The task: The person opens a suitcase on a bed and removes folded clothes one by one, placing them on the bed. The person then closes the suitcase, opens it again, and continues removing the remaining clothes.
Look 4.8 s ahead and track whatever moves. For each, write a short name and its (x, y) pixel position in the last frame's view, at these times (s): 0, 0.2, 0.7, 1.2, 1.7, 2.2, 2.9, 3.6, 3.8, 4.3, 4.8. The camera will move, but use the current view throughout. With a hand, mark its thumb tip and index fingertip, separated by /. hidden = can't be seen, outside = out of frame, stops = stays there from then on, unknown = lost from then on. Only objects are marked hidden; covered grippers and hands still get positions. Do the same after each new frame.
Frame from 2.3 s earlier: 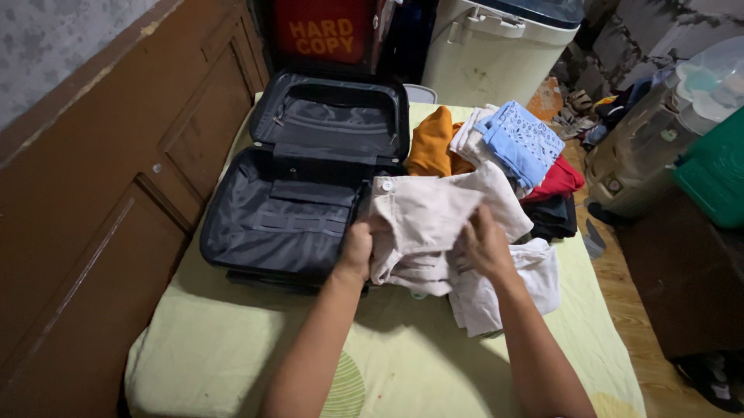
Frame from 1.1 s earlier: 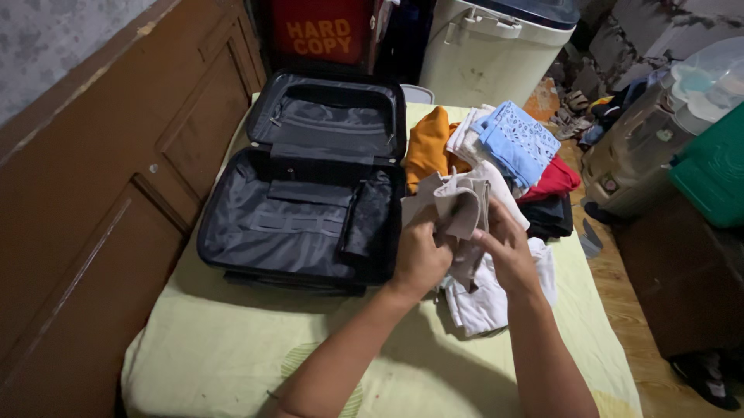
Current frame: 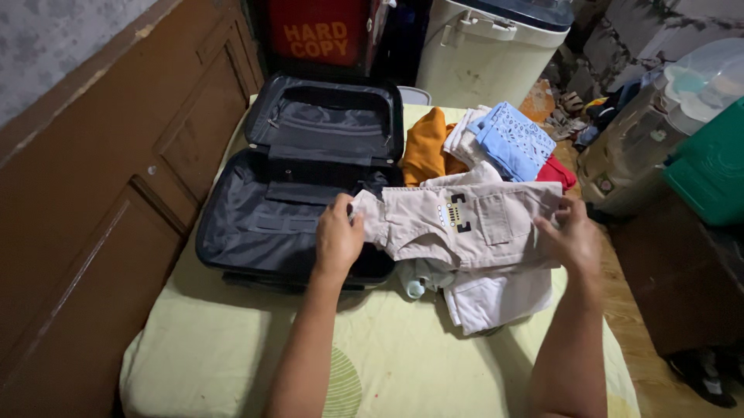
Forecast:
beige overalls with paw prints: (463, 225) (464, 223) (458, 228) (462, 226) (468, 225) (491, 224) (508, 225) (504, 229) (493, 229) (433, 201) (412, 193)
cream garment: (474, 178) (474, 178) (474, 178) (474, 178) (474, 178) (474, 178) (474, 178) (474, 178) (474, 178) (498, 198) (527, 192)
left hand: (360, 214)/(351, 200) (358, 206)/(348, 200) (356, 217)/(344, 211) (347, 217)/(342, 206) (366, 209)/(356, 194) (414, 208)/(412, 186) (456, 217)/(449, 187) (472, 236)/(455, 215) (471, 246)/(467, 220) (410, 214)/(414, 213) (393, 206)/(396, 195)
right hand: (538, 222)/(564, 202) (554, 221)/(573, 197) (536, 207)/(537, 194) (465, 217)/(486, 184) (442, 237)/(447, 215) (451, 236)/(447, 213) (544, 238)/(538, 213) (531, 217)/(543, 204) (517, 219)/(528, 202) (490, 220)/(509, 204) (565, 205)/(578, 197)

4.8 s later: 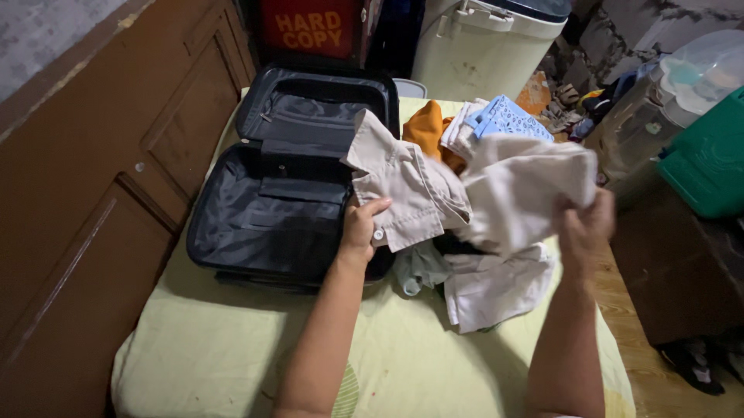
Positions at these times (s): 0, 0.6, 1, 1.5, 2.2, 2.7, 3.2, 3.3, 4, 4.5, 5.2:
beige overalls with paw prints: (407, 188) (412, 193) (427, 195) (464, 217) (471, 230) (467, 229) (469, 245) (469, 246) (465, 235) stops
cream garment: (525, 192) (571, 245) (575, 251) stops
left hand: (387, 201)/(390, 190) (397, 205)/(400, 192) (411, 209)/(415, 205) (449, 234)/(454, 216) (448, 231)/(443, 220) (444, 238)/(433, 224) (450, 224)/(426, 189) (448, 226)/(432, 190) (442, 236)/(429, 227) (436, 226)/(426, 213) (451, 254)/(455, 236)
right hand: (561, 200)/(573, 191) (578, 251)/(607, 247) (535, 232)/(547, 218) (526, 203)/(508, 189) (488, 222)/(504, 193) (483, 278)/(468, 254) (496, 280)/(476, 266) (493, 279)/(478, 265) (477, 233)/(473, 201) (479, 225)/(485, 215) (484, 219)/(484, 218)

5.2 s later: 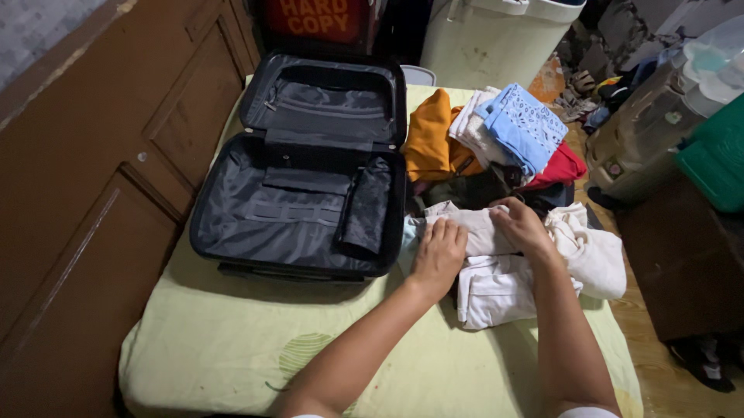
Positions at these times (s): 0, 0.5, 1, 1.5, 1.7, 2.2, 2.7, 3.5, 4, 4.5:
beige overalls with paw prints: (471, 229) (487, 195) (422, 194) (405, 165) (372, 180) (374, 194) (373, 194) (370, 197) stops
small pale mint garment: (410, 236) (410, 236) (410, 236) (410, 236) (410, 236) (410, 236) (410, 236) (410, 236) (434, 261) (421, 251)
left hand: (458, 247)/(462, 229) (445, 224)/(447, 199) (416, 212)/(407, 193) (369, 171)/(367, 159) (342, 160)/(353, 155) (370, 211)/(363, 167) (382, 221)/(394, 182) (390, 210)/(395, 187) (446, 246)/(447, 236) (493, 282)/(485, 265)
right hand: (492, 211)/(492, 210) (528, 197)/(542, 173) (439, 197)/(451, 174) (421, 179)/(434, 147) (392, 193)/(389, 185) (412, 204)/(393, 199) (414, 217)/(392, 211) (436, 220)/(424, 208) (512, 221)/(527, 207) (511, 217)/(526, 199)

